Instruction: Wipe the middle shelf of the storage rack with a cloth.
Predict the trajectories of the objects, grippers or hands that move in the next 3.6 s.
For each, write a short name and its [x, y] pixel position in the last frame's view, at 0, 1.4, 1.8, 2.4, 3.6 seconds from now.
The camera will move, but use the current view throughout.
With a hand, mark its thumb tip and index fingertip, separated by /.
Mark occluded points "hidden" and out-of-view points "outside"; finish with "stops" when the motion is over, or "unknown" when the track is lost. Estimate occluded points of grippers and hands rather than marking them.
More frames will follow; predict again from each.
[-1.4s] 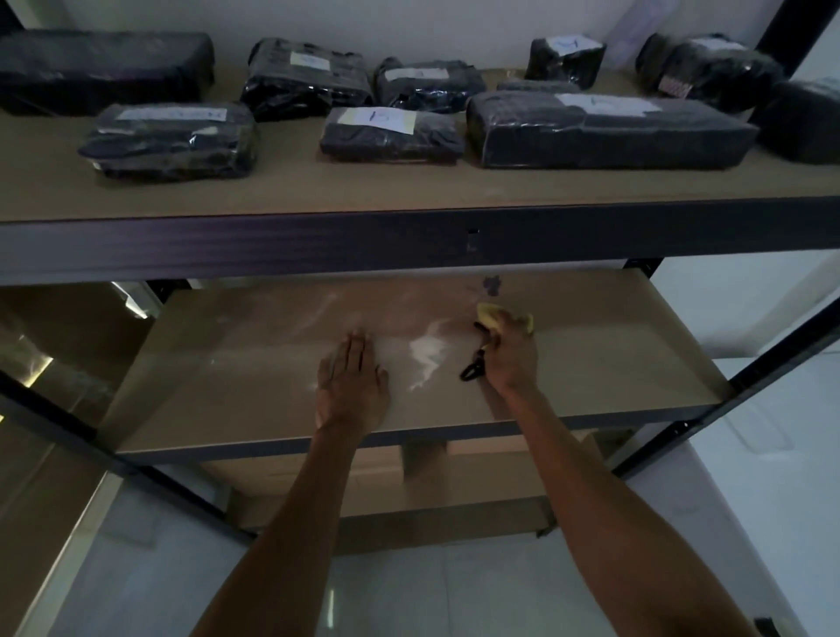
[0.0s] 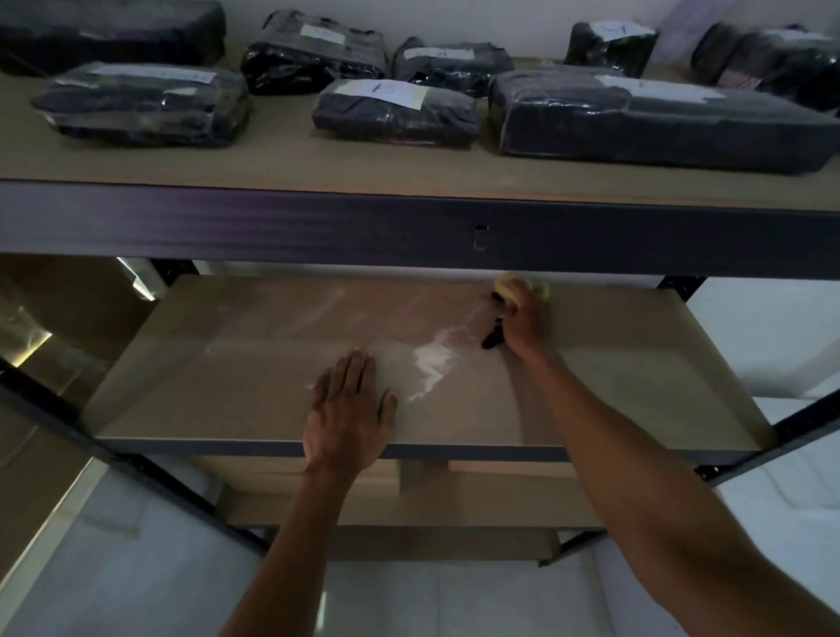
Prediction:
yellow cloth with black trim: [512, 292] [461, 295] [408, 296] [445, 309] [490, 332]
right hand: [516, 308]/[505, 292] [460, 280]/[455, 268] [420, 303]/[409, 291] [461, 323]/[447, 300] [491, 348]/[493, 328]

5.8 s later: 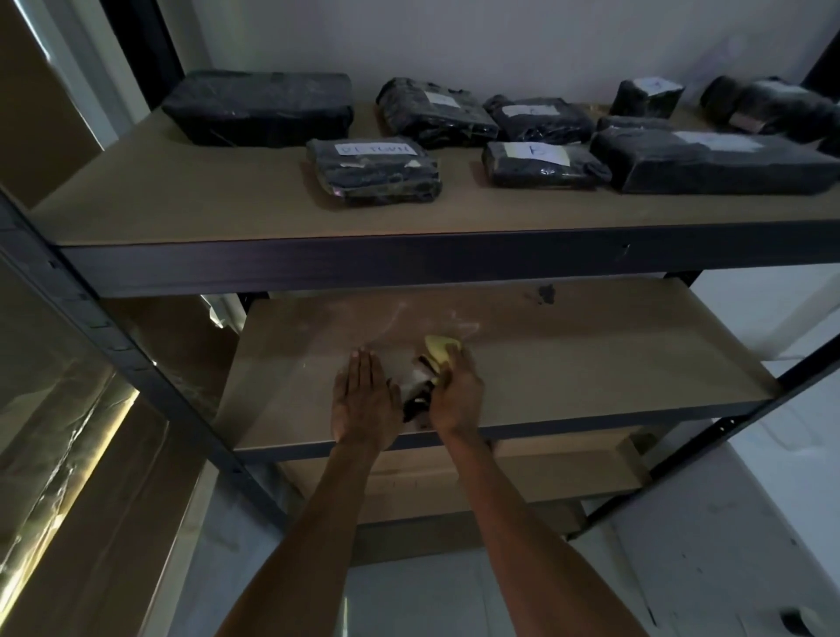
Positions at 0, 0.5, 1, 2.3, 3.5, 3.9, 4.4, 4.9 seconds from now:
yellow cloth with black trim: [440, 352] [443, 337] [445, 324] [467, 307] [424, 328] [419, 325] [392, 319] [379, 325]
left hand: [390, 380]/[367, 352] [391, 372]/[369, 343] [391, 372]/[371, 343] [392, 374]/[372, 343] [394, 374]/[372, 346] [394, 374]/[372, 346] [379, 369]/[352, 347] [366, 369]/[337, 350]

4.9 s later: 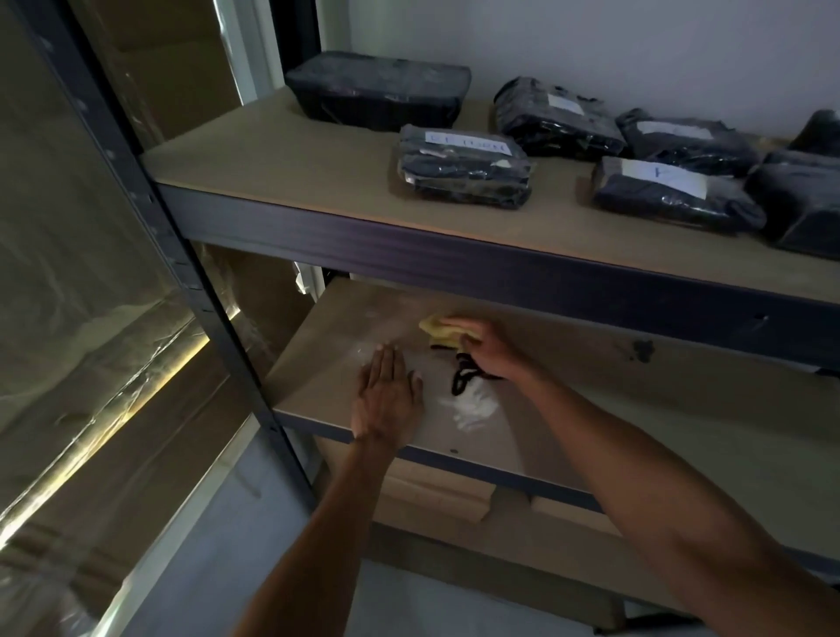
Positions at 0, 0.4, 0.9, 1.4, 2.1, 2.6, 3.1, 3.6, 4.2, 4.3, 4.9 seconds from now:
yellow cloth with black trim: [442, 331] [420, 335] [425, 331] [441, 303] [405, 320] [401, 296] [393, 296] [374, 302] [338, 339] [343, 327] [338, 298]
left hand: [414, 371]/[393, 344] [413, 374]/[390, 347] [411, 373]/[390, 346] [412, 377]/[392, 348] [260, 341]/[195, 331] [237, 330]/[215, 335] [238, 331]/[216, 337] [244, 335]/[236, 347] [251, 330]/[258, 357] stops
right hand: [462, 337]/[449, 325] [437, 347]/[421, 332] [442, 341]/[426, 326] [448, 310]/[448, 299] [423, 329]/[407, 315] [405, 305]/[403, 303] [399, 304]/[386, 294] [391, 319]/[367, 308] [359, 345]/[341, 333] [361, 326]/[345, 317] [344, 307]/[340, 303]

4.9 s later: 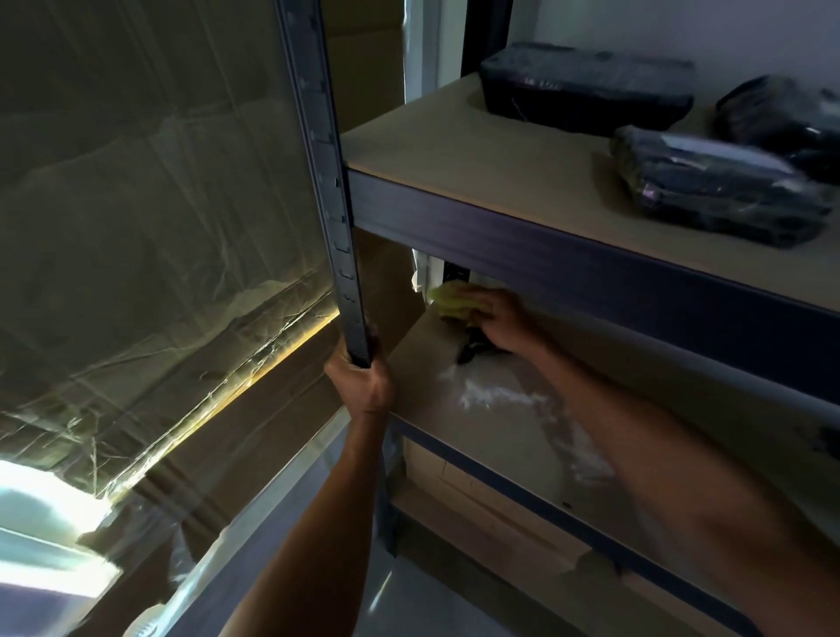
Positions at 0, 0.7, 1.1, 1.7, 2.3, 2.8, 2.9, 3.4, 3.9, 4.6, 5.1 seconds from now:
yellow cloth with black trim: [455, 303] [424, 343] [434, 342] [443, 380] [467, 383] [450, 415] [467, 424] [486, 425] [550, 337] [599, 362] [638, 384]
left hand: [371, 326]/[372, 351] [369, 326]/[370, 352] [371, 328]/[370, 353] [368, 329]/[367, 357] [368, 330]/[368, 357] [366, 327]/[367, 358] [369, 327]/[369, 357] [370, 331]/[370, 356] [371, 329]/[369, 359] [371, 331]/[374, 359] [490, 407]/[469, 354]
right hand: [461, 315]/[455, 309] [443, 355]/[423, 341] [446, 351]/[431, 333] [457, 383]/[434, 370] [486, 394]/[460, 383] [472, 422]/[443, 419] [489, 429]/[459, 427] [509, 431]/[480, 432] [547, 348]/[543, 332] [611, 372]/[599, 359] [646, 389]/[635, 373]

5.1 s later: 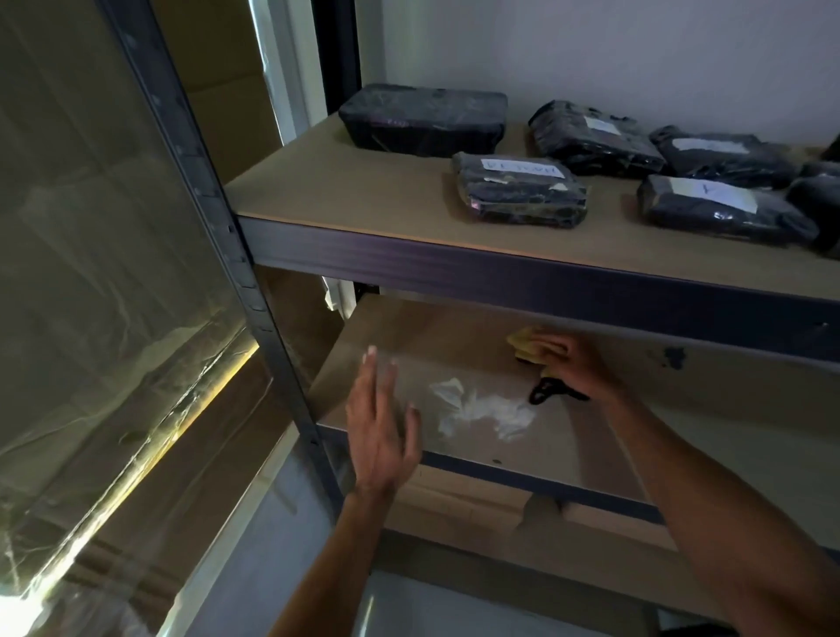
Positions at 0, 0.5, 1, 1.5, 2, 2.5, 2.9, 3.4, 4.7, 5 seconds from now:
yellow cloth with black trim: [530, 347] [532, 346] [524, 362] [524, 366] [474, 382] [470, 390] [465, 389] [467, 381] [564, 376] [538, 358]
left hand: [413, 395]/[386, 353] [402, 364]/[391, 347] [402, 372]/[394, 344] stops
right hand: [536, 349]/[527, 338] [537, 355]/[533, 336] [533, 370]/[529, 349] [535, 372]/[530, 364] [482, 381]/[479, 375] [483, 390]/[486, 378] [475, 390]/[474, 379] [479, 384]/[471, 371] [568, 380]/[566, 372] [535, 356]/[530, 348]

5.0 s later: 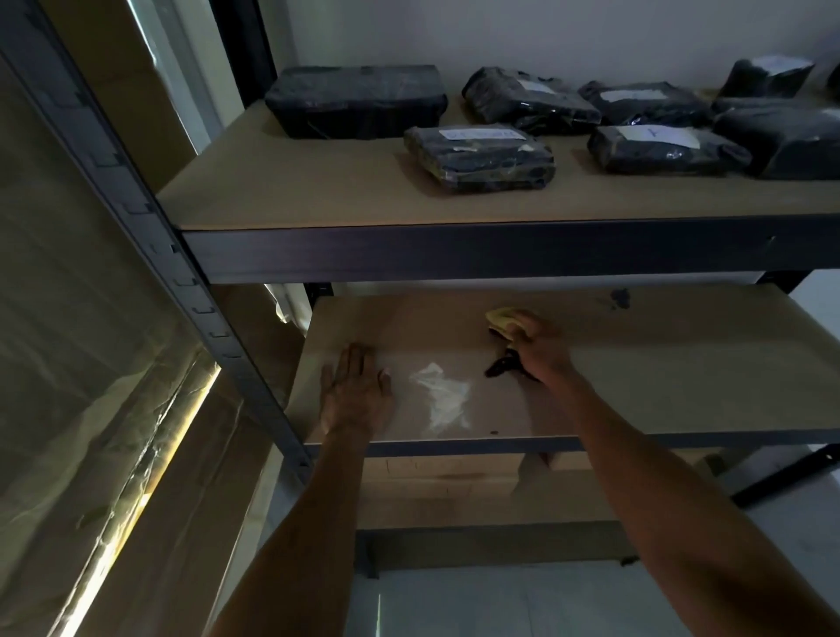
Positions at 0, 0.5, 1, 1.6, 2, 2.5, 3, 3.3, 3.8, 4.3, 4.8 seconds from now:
yellow cloth with black trim: [508, 326] [480, 328] [439, 343] [429, 371] [423, 386] [416, 429] [449, 384] [415, 476] [419, 464] [429, 440] [425, 442]
left hand: [381, 369]/[366, 343] [381, 375]/[366, 343] [380, 384]/[366, 352] [373, 383]/[365, 357] stops
right hand: [505, 324]/[498, 318] [485, 331]/[467, 326] [448, 352]/[436, 346] [438, 374]/[426, 361] [430, 385]/[418, 375] [420, 430]/[407, 416] [458, 384]/[446, 371] [424, 470]/[403, 456] [432, 462]/[411, 447] [440, 438]/[420, 420] [442, 448]/[417, 428]

